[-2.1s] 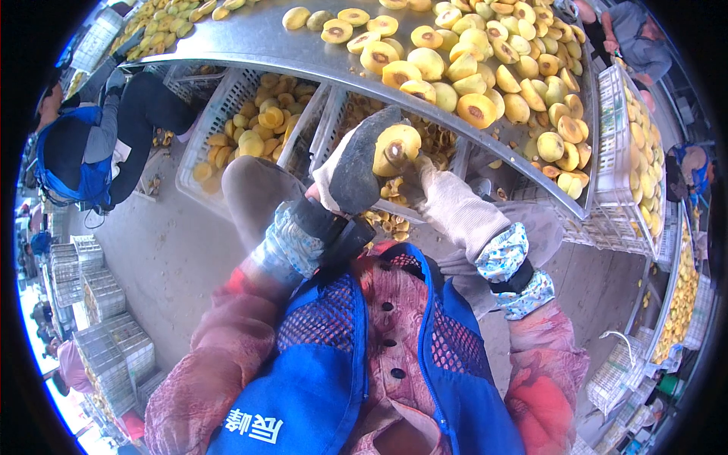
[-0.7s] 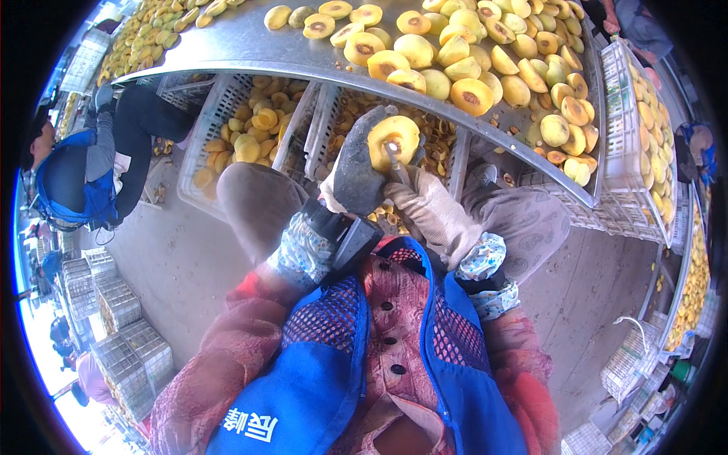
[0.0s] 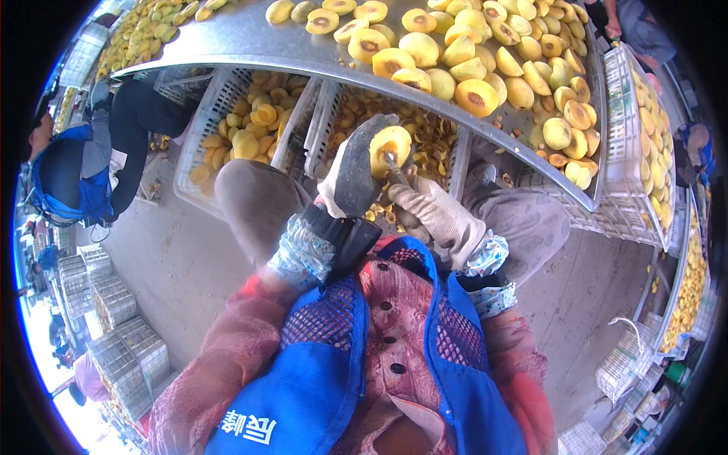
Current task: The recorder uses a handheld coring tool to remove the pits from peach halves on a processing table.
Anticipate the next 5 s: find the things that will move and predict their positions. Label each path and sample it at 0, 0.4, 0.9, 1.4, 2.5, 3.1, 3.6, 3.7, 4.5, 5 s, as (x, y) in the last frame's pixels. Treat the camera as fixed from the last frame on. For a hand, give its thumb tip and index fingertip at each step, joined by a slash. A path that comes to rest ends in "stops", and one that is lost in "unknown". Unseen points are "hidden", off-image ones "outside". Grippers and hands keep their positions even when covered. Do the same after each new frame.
metal coring tool: (395, 172) (401, 166) (409, 157) (401, 144) (416, 141) (407, 134) (417, 134) (406, 134) (433, 132) (423, 134)
yellow peach half: (390, 149) (390, 147) (390, 155) (362, 149) (384, 155) (387, 165) (373, 156) (373, 158) (379, 159) (383, 143)
left hand: (396, 173)/(390, 122) (395, 166)/(392, 120) (397, 176)/(390, 134) (391, 165)/(363, 135) (395, 181)/(386, 137) (379, 185)/(394, 154) (352, 140)/(378, 140) (357, 145)/(382, 144) (366, 167)/(372, 159) (380, 149)/(380, 147)
right hand: (393, 190)/(387, 193) (405, 188)/(403, 177) (424, 181)/(421, 164) (402, 157)/(406, 150) (402, 160)/(408, 162) (404, 160)/(408, 149) (407, 141)/(401, 141) (406, 143)/(398, 140) (410, 157)/(415, 140) (406, 154)/(416, 142)

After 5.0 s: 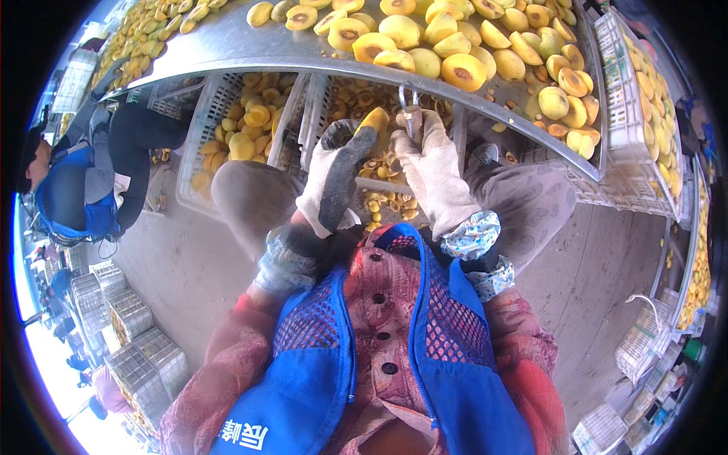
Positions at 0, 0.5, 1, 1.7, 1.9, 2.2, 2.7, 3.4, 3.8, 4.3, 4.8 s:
metal coring tool: (412, 115) (417, 108) (416, 113) (399, 156) (400, 161) (426, 162) (435, 162) (457, 147) (426, 122) (379, 122) (381, 138)
yellow peach half: (372, 127) (382, 137) (378, 139) (367, 141) (373, 147) (358, 127) hidden hidden hidden hidden hidden
yellow peach half: (394, 63) (394, 63) (394, 63) (394, 63) (394, 63) (394, 63) (394, 63) (345, 51) (349, 90) (349, 110) (362, 122)
left hand: (368, 133)/(370, 132) (380, 142)/(378, 136) (366, 140)/(373, 132) (352, 138)/(367, 129) (356, 138)/(368, 134) (350, 136)/(346, 114) (249, 70)/(241, 60) (321, 30)/(356, 27) (378, 99)/(354, 69) (364, 115)/(354, 84) (375, 135)/(378, 116)
right hand: (396, 136)/(406, 123) (400, 134)/(406, 113) (402, 137)/(406, 119) (402, 181)/(415, 156) (408, 187)/(415, 165) (427, 181)/(436, 158) (434, 183)/(441, 159) (452, 162)/(445, 159) (420, 150)/(423, 134) (377, 146)/(396, 128) (375, 165)/(394, 144)

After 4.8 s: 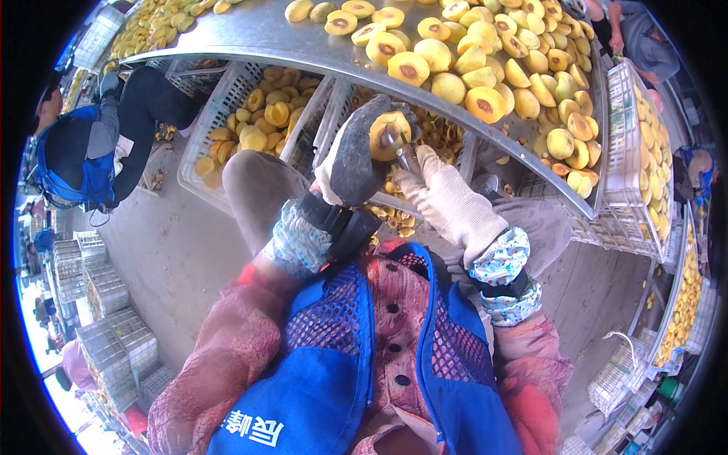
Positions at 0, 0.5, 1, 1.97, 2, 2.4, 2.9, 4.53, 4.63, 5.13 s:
metal coring tool: (404, 154) (408, 172) (428, 143) (463, 158) (463, 157) (433, 145) (427, 160) (458, 160) (463, 160) (460, 169)
yellow peach half: (389, 135) (399, 154) (370, 107) hidden hidden hidden hidden hidden hidden hidden
yellow peach half: (408, 68) (408, 68) (408, 68) (416, 73) (421, 83) (416, 128) (419, 136) hidden hidden hidden
yellow peach half: (384, 48) (384, 48) (384, 48) (384, 48) (384, 48) (384, 48) (384, 48) (384, 48) (384, 48) (402, 70)
left hand: (399, 150)/(406, 133) (387, 166)/(413, 138) (378, 114)/(375, 86) (412, 95)/(426, 71) (414, 104)/(426, 76) (421, 144)/(420, 109) (415, 155)/(425, 114) (235, 66)/(228, 56) (252, 64)/(239, 52) (399, 73)/(380, 52)
right hand: (396, 177)/(413, 161) (408, 199)/(411, 173) (438, 155)/(408, 163) (452, 172)/(452, 160) (452, 171)/(451, 158) (429, 169)/(440, 161) (424, 184)/(434, 162) (455, 171)/(437, 178) (460, 172)/(443, 179) (455, 180)/(442, 185)

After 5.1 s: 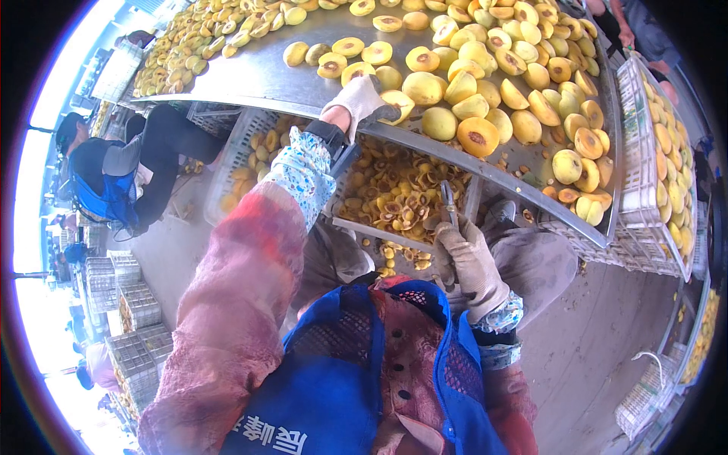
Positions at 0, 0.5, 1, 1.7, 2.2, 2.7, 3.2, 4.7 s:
metal coring tool: (450, 209) (439, 200) (419, 201) (410, 213) (420, 210) (414, 216) (402, 224) (427, 205)
yellow peach half: (395, 107) (397, 173) (395, 189) (389, 201) (397, 200) (394, 205) (392, 207) (376, 184)
left hand: (393, 110)/(374, 89) (392, 171)/(406, 146) (401, 200)/(412, 183) (399, 207)/(408, 182) (393, 223)/(401, 176) (390, 230)/(400, 178) (388, 226)/(404, 181) (386, 200)/(371, 161)
right hand: (443, 223)/(434, 227) (428, 218)/(425, 209) (414, 227)/(430, 215) (406, 236)/(419, 222) (406, 231)/(414, 224) (399, 245)/(412, 239) (402, 245)/(401, 253) (432, 217)/(409, 230)

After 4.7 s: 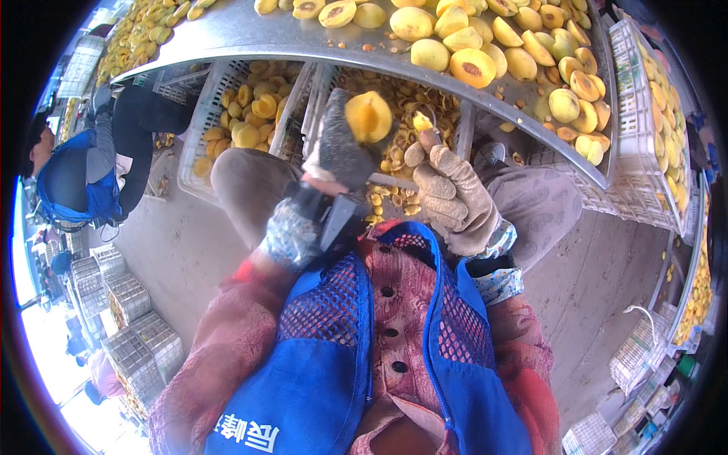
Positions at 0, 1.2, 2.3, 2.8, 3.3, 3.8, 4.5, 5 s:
metal coring tool: (428, 135) (450, 129) (413, 139) (411, 129) (416, 143) (406, 151) (435, 133) (464, 160)
yellow peach half: (338, 14) (373, 40) (397, 119) (402, 111) (403, 118) (398, 127) hidden hidden
left hand: (378, 138)/(359, 97) (366, 65)/(374, 41) (407, 146)/(406, 89) (415, 109)/(413, 85) (398, 144)/(404, 85) (375, 154)/(402, 95) (248, 76)/(246, 60) (465, 66)/(485, 56)
right hand: (434, 148)/(410, 163) (436, 144)/(434, 134) (410, 171)/(415, 154) (403, 155)/(401, 147) (408, 166)/(412, 153) (407, 181)/(413, 179) (431, 150)/(423, 166) (451, 174)/(442, 180)

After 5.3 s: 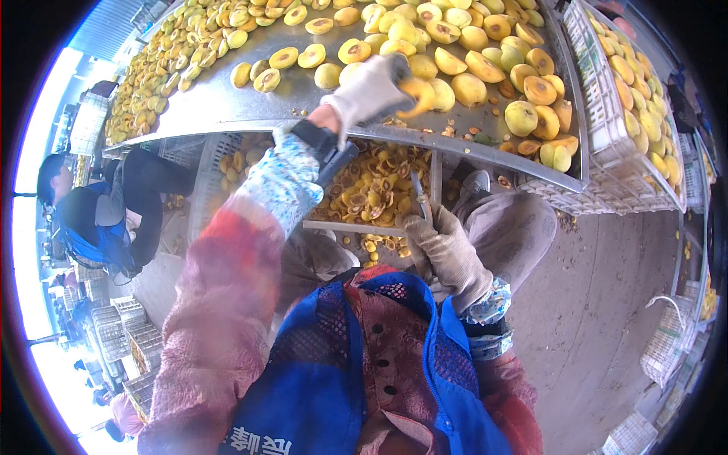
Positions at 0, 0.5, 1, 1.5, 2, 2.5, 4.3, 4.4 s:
metal coring tool: (422, 201) (388, 178) (372, 180) (367, 187) (383, 177) (364, 149) (370, 223) (369, 221)
orange-yellow peach half: (414, 98) (337, 161) (330, 175) (330, 180) (330, 175) (341, 196) (345, 215) (345, 214)
left hand: (402, 102)/(409, 78) (368, 170)/(337, 133) (357, 171)/(345, 141) (361, 180)/(353, 151) (361, 184)/(341, 146) (360, 195)/(368, 160) (358, 223)/(360, 178) (358, 223)/(362, 178)
right hand: (409, 216)/(406, 218) (376, 201)/(386, 184) (370, 210)/(389, 193) (368, 215)/(384, 189) (367, 195)/(373, 197) (350, 179)/(359, 166) (366, 242)/(377, 228) (365, 243)/(375, 231)

